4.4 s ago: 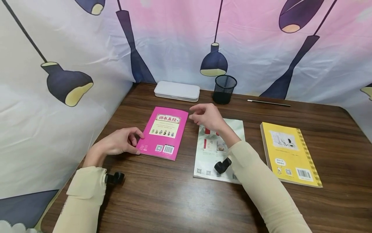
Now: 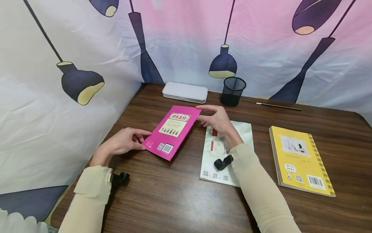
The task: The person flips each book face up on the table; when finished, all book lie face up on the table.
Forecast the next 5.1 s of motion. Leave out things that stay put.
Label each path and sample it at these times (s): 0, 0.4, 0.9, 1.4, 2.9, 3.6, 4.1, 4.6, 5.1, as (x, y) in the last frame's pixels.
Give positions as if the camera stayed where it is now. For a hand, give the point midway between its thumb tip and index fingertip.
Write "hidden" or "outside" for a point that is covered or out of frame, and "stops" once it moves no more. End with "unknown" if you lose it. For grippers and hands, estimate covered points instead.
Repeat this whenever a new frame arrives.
pink book: (173, 130) (173, 127) (173, 125) (175, 122) (175, 118) (174, 117) (173, 116) (171, 115) (169, 113)
left hand: (143, 141) (141, 142) (143, 143) (145, 144) (144, 136) (142, 135) (141, 135) (139, 133) (136, 129)
right hand: (192, 112) (193, 112) (193, 112) (194, 109) (196, 102) (196, 101) (196, 101) (195, 101) (193, 103)

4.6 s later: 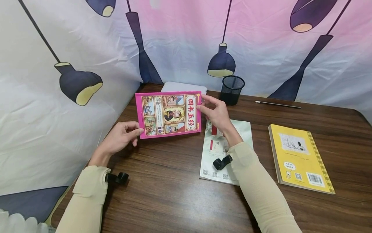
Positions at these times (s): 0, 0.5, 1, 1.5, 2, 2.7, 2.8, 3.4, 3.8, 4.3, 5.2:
pink book: (170, 115) (168, 112) (168, 112) (168, 113) (168, 111) (167, 110) (166, 110) (167, 113) (169, 120) (169, 121) (171, 123)
left hand: (138, 133) (135, 129) (136, 129) (138, 130) (140, 130) (139, 129) (140, 129) (138, 124) (134, 123) (133, 124) (138, 132)
right hand: (194, 101) (192, 102) (191, 104) (191, 104) (192, 103) (190, 107) (190, 107) (191, 109) (191, 112) (192, 111) (195, 110)

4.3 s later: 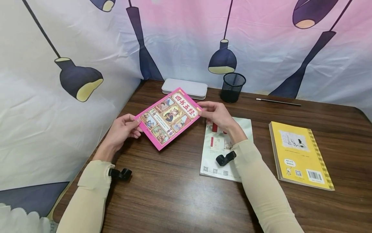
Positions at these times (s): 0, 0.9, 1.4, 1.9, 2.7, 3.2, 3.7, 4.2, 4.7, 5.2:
pink book: (170, 118) (172, 120) (172, 122) (173, 125) stops
left hand: (134, 121) (139, 129) (141, 133) (142, 129) (145, 133) (145, 134) (145, 134) (145, 134) (145, 134) (149, 132)

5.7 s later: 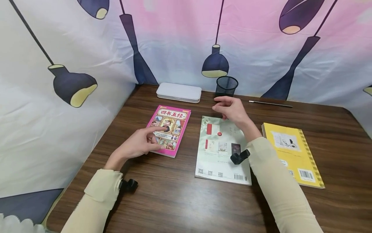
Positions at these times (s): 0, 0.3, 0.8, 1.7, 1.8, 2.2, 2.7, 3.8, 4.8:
left hand: (160, 139) (166, 140) (181, 151) (196, 166) (197, 166) (197, 165) (196, 164) stops
right hand: (210, 103) (221, 103) (240, 111) (241, 121) (240, 122) (240, 123) (241, 123) stops

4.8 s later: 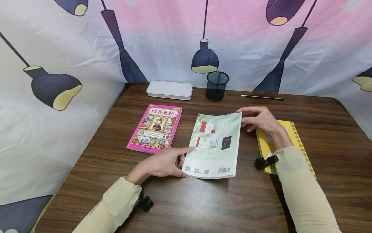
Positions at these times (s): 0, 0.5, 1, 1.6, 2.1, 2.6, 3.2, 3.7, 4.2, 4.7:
white and pale green magazine: (213, 144) (214, 141) (217, 137) (218, 128) (216, 121) (212, 112) (210, 110) (208, 109) (206, 115) (207, 116)
left hand: (186, 162) (188, 162) (189, 161) (188, 154) (183, 150) (179, 142) (177, 139) (175, 135) (176, 135) (172, 128)
right hand: (233, 115) (235, 113) (237, 110) (241, 105) (243, 99) (239, 96) (239, 94) (240, 93) (235, 97) (234, 99)

